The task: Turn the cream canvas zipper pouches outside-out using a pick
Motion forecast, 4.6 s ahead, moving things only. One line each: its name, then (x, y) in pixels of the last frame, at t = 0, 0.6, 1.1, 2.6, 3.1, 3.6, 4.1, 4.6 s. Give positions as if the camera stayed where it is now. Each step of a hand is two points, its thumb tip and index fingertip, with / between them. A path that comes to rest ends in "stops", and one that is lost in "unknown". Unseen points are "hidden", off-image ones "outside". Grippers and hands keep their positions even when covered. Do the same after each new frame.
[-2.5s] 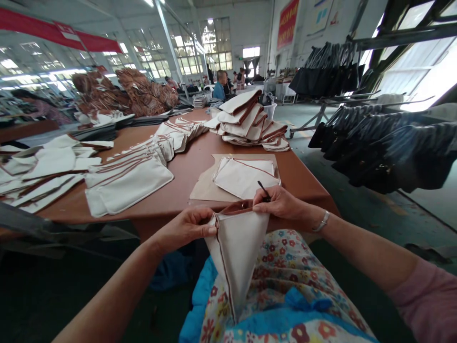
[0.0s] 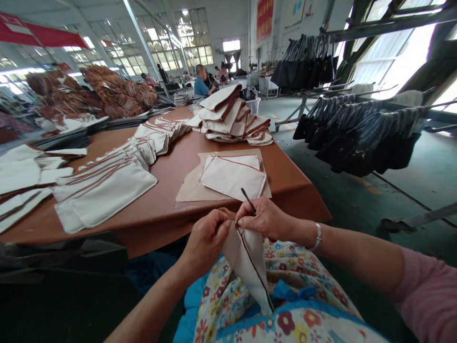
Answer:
cream canvas zipper pouch: (246, 255) (244, 263) (239, 265) (226, 237) (220, 148) (216, 97) stops
cream canvas zipper pouch: (233, 178) (233, 178) (233, 178) (233, 178) (233, 178) (233, 178) (229, 176) (219, 196)
metal pick with red handle: (252, 206) (253, 218) hidden (226, 189) (250, 162) (260, 150) (277, 165) (253, 160)
left hand: (230, 222)/(230, 230) (238, 233)/(234, 240) (240, 230)/(233, 241) (208, 223)/(210, 237) unknown
right hand: (241, 226)/(238, 227) (243, 230)/(238, 234) (247, 240)/(240, 240) (213, 220)/(211, 201) unknown

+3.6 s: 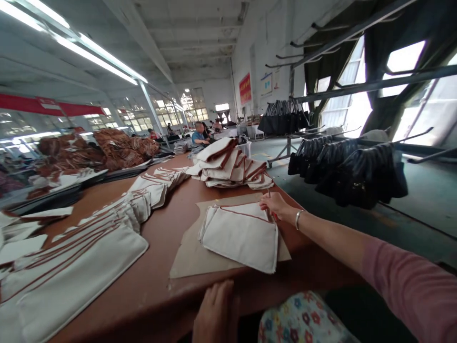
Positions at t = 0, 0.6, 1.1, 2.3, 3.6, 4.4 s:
cream canvas zipper pouch: (240, 237) (240, 235) (232, 274) outside outside outside
metal pick with red handle: (270, 200) (293, 218) (263, 211) (267, 324) (267, 306) outside
right hand: (258, 198)/(258, 199) (282, 213)/(277, 211) (261, 219)/(257, 219) outside (256, 320)/(261, 331) outside

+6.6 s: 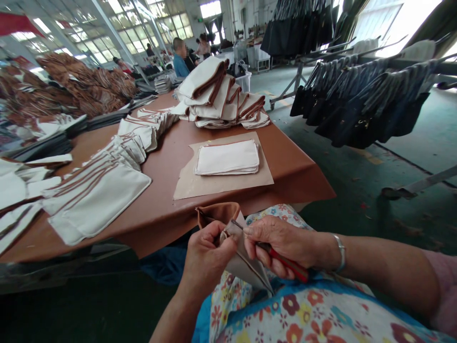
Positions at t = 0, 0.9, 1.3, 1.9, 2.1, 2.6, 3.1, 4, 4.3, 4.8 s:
cream canvas zipper pouch: (240, 250) (242, 252) (234, 254) (244, 261) (245, 254) (241, 257) (246, 268) (249, 260) (250, 259) (240, 233)
metal pick with red handle: (273, 252) (255, 198) (248, 196) (236, 193) (239, 191) (244, 195) (245, 195) (247, 197) (245, 197) (249, 175)
left hand: (237, 238)/(232, 246) (229, 233)/(217, 233) (218, 223)/(213, 229) (224, 224)/(226, 229) (228, 219)/(226, 226) (221, 214)/(226, 230) (233, 223)/(226, 236) (223, 211)/(228, 232) (238, 221)/(230, 236) (217, 216)/(224, 226)
right hand: (246, 232)/(252, 258) (254, 199)/(254, 198) (265, 181)/(266, 185) (225, 228)/(230, 219) (230, 219)/(231, 218) (230, 220)/(229, 222) (243, 230)/(239, 232) (238, 226)/(245, 224) (235, 220)/(240, 220) (238, 204)/(229, 198)

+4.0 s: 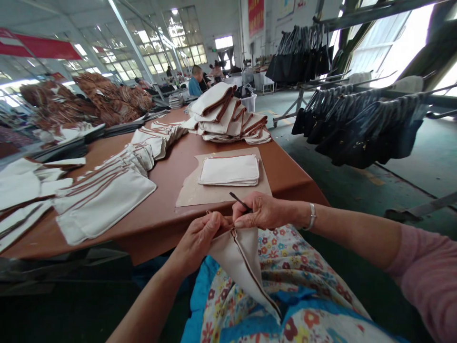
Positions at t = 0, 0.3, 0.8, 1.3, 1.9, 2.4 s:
cream canvas zipper pouch: (243, 263) (244, 262) (236, 237) (200, 302) (221, 256) (230, 264)
metal pick with red handle: (245, 205) (243, 205) (247, 185) (214, 212) (233, 202) (235, 218)
left hand: (223, 216)/(226, 237) (235, 225)/(228, 240) (217, 219)/(222, 231) (220, 253)/(214, 257) (207, 236)/(207, 237) (225, 242)/(225, 245)
right hand: (235, 230)/(241, 230) (233, 225)/(237, 226) (236, 210)/(229, 204) (203, 247)/(196, 216) (225, 225)/(228, 221) (227, 236)/(228, 234)

